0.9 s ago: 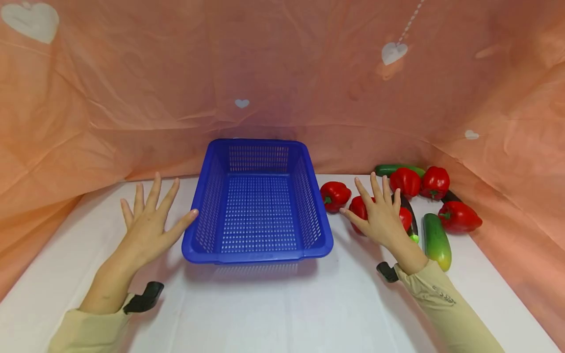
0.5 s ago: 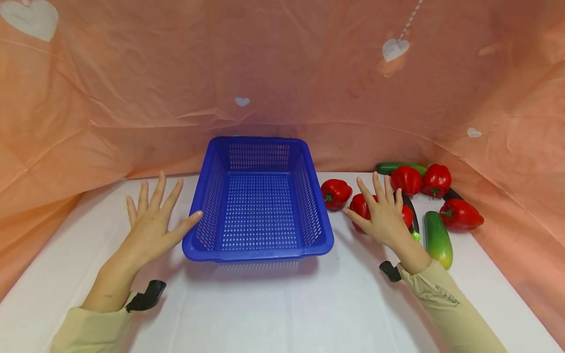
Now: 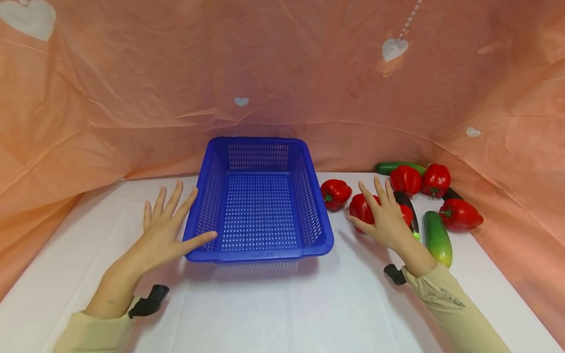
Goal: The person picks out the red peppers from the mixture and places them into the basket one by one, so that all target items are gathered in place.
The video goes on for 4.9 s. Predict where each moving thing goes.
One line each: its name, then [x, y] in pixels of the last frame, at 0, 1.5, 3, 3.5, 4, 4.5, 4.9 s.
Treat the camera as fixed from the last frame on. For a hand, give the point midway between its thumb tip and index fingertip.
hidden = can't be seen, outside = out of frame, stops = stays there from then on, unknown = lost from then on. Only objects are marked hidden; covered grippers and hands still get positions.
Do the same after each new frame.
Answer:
red bell pepper: [364, 212] [365, 212] [357, 194] [352, 185] [342, 178] [332, 169] [324, 162]
left hand: [201, 211] [208, 223] unknown
right hand: [352, 201] [356, 215] [348, 199] [343, 189] [334, 182] [324, 174] [316, 168]

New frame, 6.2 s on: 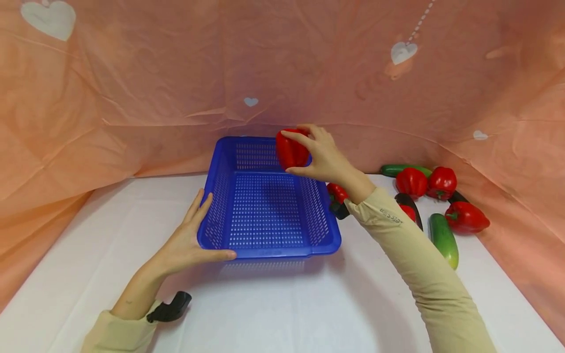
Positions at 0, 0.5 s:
red bell pepper: [293, 149] [281, 148]
right hand: [281, 152] [270, 149]

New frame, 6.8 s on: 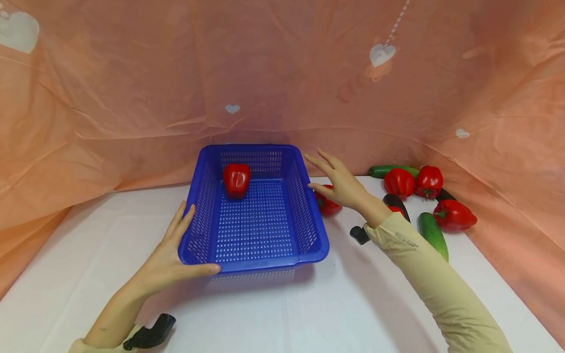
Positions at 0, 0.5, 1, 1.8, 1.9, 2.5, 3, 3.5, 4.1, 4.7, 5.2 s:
red bell pepper: [328, 202] [328, 202] [328, 202] [330, 197] [332, 196] [333, 199] [331, 199] [331, 196] [332, 182] [325, 173] [319, 160]
right hand: [305, 173] [314, 181] [317, 196] [326, 199] [327, 199] [331, 200] [327, 202] [325, 200] [327, 188] [321, 178] [315, 166]

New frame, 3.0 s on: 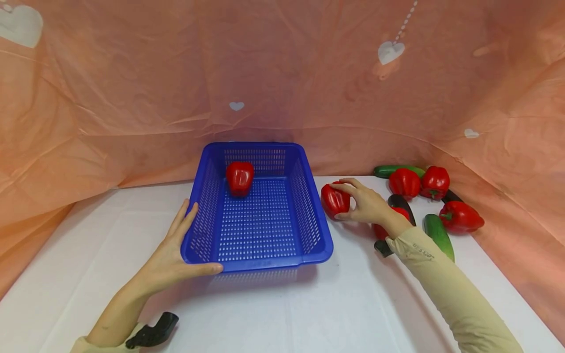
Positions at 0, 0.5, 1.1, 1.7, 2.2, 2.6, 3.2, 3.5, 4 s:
red bell pepper: [335, 199] [335, 196] [337, 183] [330, 173] [324, 160] [317, 152] [297, 145] [289, 144] [280, 144]
right hand: [330, 202] [329, 200] [331, 188] [325, 177] [319, 166] [311, 158] [290, 149] [282, 148] [272, 145]

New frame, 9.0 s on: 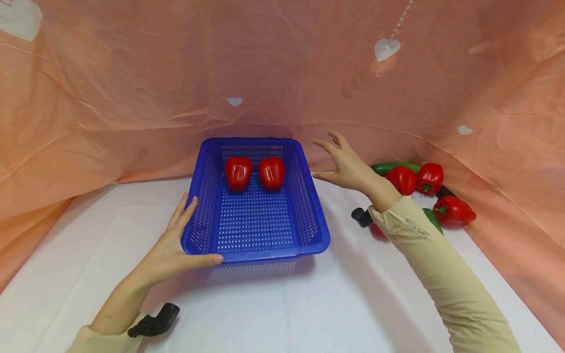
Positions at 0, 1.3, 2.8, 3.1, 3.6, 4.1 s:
red bell pepper: [379, 228] [379, 228] [379, 228] [383, 218] [375, 215] [367, 210]
right hand: [311, 159] [350, 184] [372, 219] [375, 222] [367, 221] [360, 215]

